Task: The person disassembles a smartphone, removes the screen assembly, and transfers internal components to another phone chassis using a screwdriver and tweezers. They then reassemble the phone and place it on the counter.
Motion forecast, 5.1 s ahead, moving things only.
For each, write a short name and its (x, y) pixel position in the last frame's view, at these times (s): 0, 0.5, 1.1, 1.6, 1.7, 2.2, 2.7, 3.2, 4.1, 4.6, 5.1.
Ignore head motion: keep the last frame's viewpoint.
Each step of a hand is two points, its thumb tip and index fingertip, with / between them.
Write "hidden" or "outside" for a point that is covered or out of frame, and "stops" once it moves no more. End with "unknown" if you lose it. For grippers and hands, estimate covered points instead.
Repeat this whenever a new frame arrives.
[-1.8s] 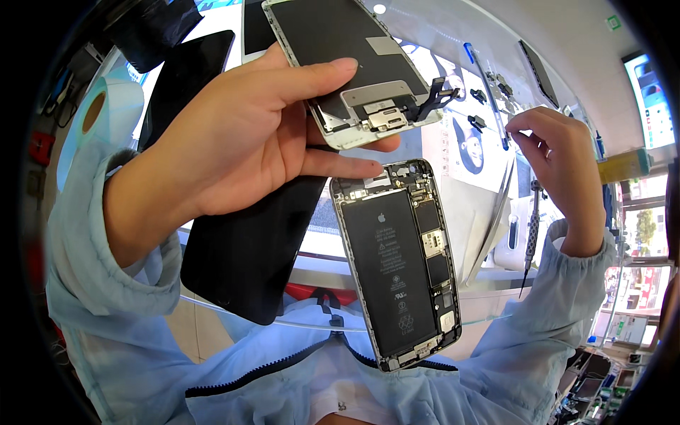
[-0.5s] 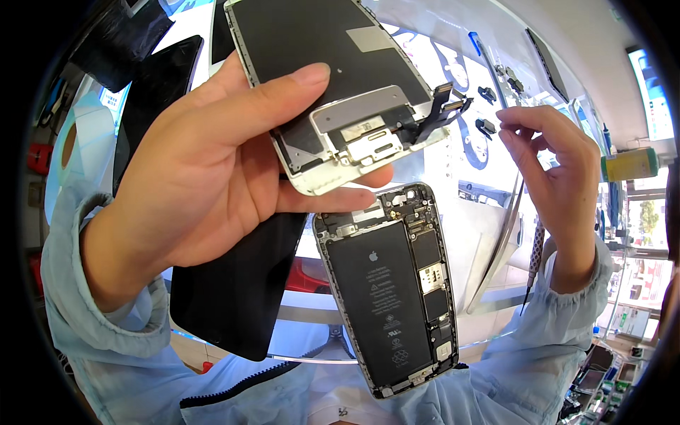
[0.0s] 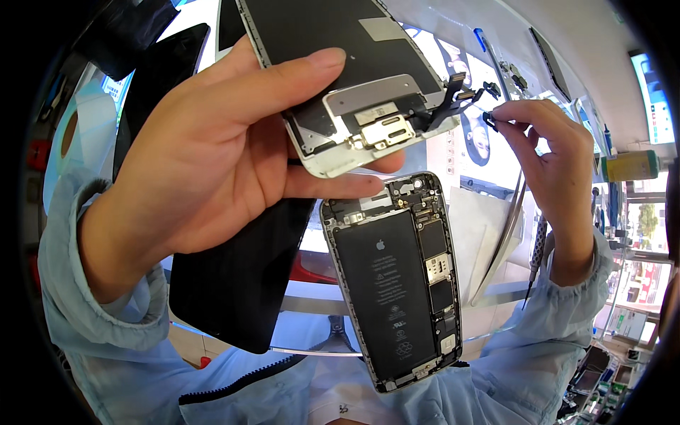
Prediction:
white phone screen assembly: (350, 67) (352, 66) (345, 68) (348, 70) (346, 70) (333, 73) (318, 76) (316, 77) (319, 78) (328, 76) (325, 78)
open phone chassis with battery: (393, 279) (393, 279) (395, 281) (400, 285) (399, 286) (392, 294) (382, 285) stops
small black camera module: (490, 120) (470, 149) (412, 189) (417, 190) (417, 190) (410, 197) (410, 196) (408, 194) (402, 189) (397, 178) (397, 178)
left hand: (301, 37)/(362, 45) (290, 42)/(354, 50) (302, 38)/(356, 43) (313, 42)/(353, 41) (311, 42)/(353, 41) (295, 41)/(346, 43) (278, 48)/(335, 46) (266, 46)/(333, 45) (284, 49)/(340, 54) (295, 50)/(342, 54) (291, 50)/(341, 58)
right hand: (507, 124)/(505, 114) (492, 152)/(491, 142) (442, 197)/(434, 177) (452, 205)/(438, 179) (454, 209)/(439, 179) (447, 214)/(428, 184) (454, 201)/(430, 182) (465, 221)/(432, 186) (446, 200)/(415, 183) (464, 227)/(441, 208) (458, 224)/(435, 204)

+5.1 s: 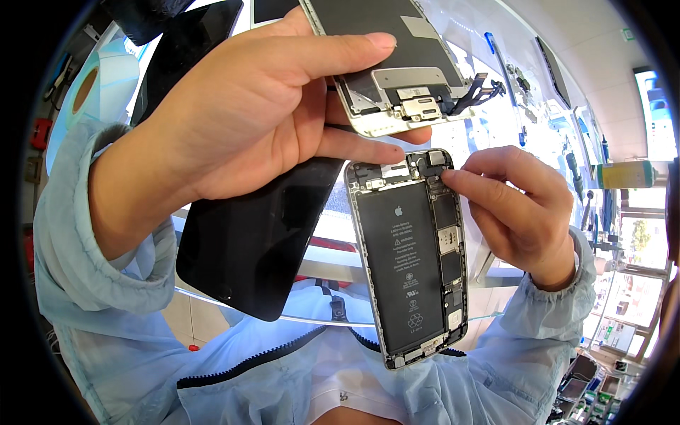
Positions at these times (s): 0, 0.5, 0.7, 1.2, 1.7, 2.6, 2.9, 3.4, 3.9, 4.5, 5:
white phone screen assembly: (385, 54) (387, 56) (385, 54) (385, 55) (383, 53) outside outside outside outside outside outside
silver precision screwdriver: hidden hidden hidden hidden hidden (527, 220) (527, 220) (527, 220) (524, 227) (558, 132) (559, 133)
left hand: (368, 25)/(394, 43) (373, 24)/(396, 40) (373, 27)/(394, 43) (374, 25)/(396, 38) (380, 29)/(395, 35) (346, 5)/outside (358, 24)/outside (360, 108)/outside (372, 141)/outside (389, 128)/outside (405, 124)/outside
right hand: (476, 198)/(461, 175) (475, 198)/(456, 171) (470, 196)/(451, 172) (472, 192)/(452, 171) (477, 188)/(452, 170) (559, 152)/(558, 149) (534, 172)/(535, 165) (584, 191)/(584, 180) (528, 215)/(546, 184) (564, 139)/(592, 105) (570, 142)/(591, 118)

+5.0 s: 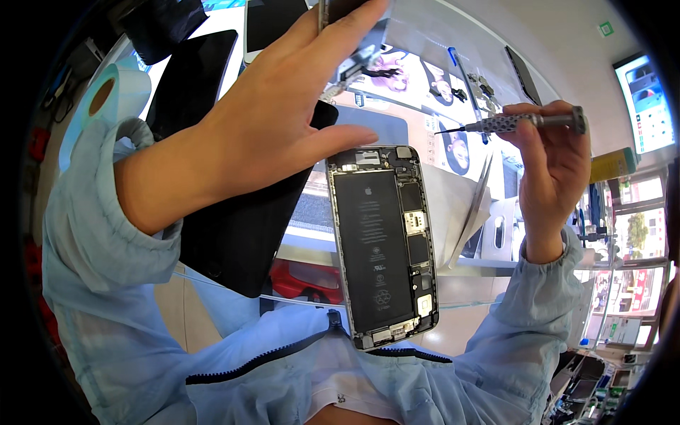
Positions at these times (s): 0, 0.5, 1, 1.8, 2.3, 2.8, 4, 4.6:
white phone screen assembly: (357, 23) (383, 40) (392, 41) (379, 47) (376, 45) (377, 44) (392, 34) (400, 34)
silver precision screwdriver: (512, 123) (501, 124) (501, 126) (526, 140) (479, 188) (489, 188) (474, 200) (459, 211)
left hand: (364, 130)/(405, 12) (372, 132)/(376, 104) (377, 133)/(368, 116) (362, 134)/(381, 96) (360, 145)/(410, 55) (365, 144)/(413, 52) (378, 132)/(417, 51) (388, 132)/(413, 50)
right hand: (522, 129)/(541, 103) (551, 136)/(553, 110) (554, 152)/(553, 114) (563, 155)/(570, 126) (468, 212)/(509, 181) (463, 210)/(503, 206) (444, 220)/(480, 215) (436, 225)/(477, 225)

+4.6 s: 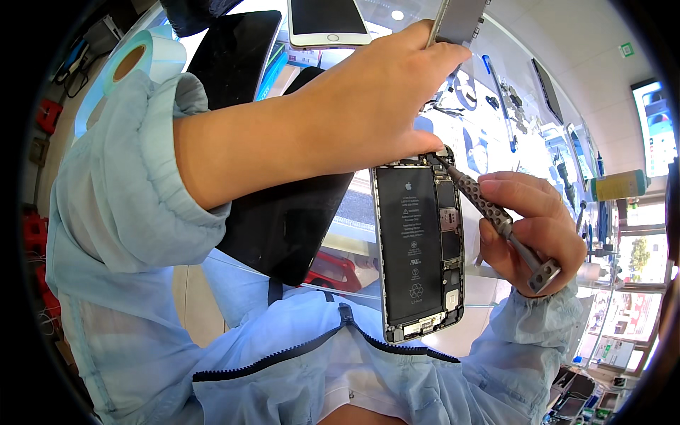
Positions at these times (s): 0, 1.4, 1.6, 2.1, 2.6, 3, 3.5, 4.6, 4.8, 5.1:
silver precision screwdriver: (492, 212) (494, 211) (502, 206) (512, 192) (511, 186) (515, 180) (520, 163) (519, 143) stops
left hand: (430, 131)/(463, 56) (427, 124)/(457, 50) (426, 122)/(456, 48) (424, 119)/(455, 48) (424, 120)/(455, 49) (424, 127)/(467, 52) (422, 128)/(453, 51) (425, 130)/(476, 50) stops
right hand: (470, 224)/(512, 227) (471, 223)/(514, 222) (479, 220)/(515, 212) (497, 213)/(535, 200) (502, 203)/(546, 184) (500, 188)/(552, 171) (511, 169)/(556, 147) (516, 145)/(550, 123) (516, 149)/(551, 127) (518, 151)/(558, 128)

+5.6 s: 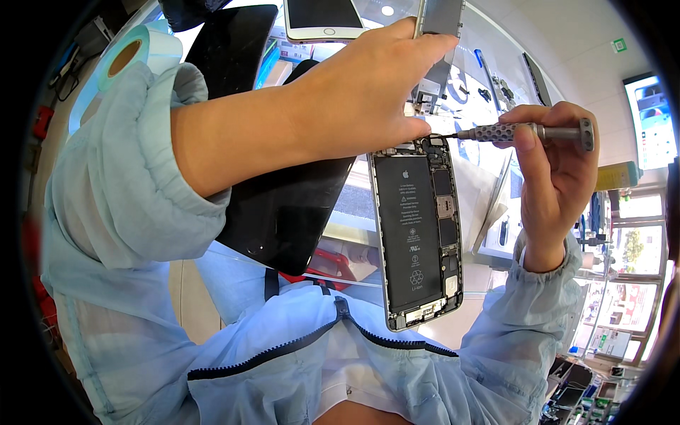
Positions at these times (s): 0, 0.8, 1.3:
white phone screen assembly: (438, 35) (435, 58) (448, 44)
silver precision screwdriver: (513, 132) (557, 117) (546, 94)
left hand: (423, 122)/(468, 45) (413, 121)/(466, 49) (454, 119)/(476, 1)
right hand: (515, 133)/(545, 114) (579, 109)/(574, 97) (537, 87)/(532, 86)

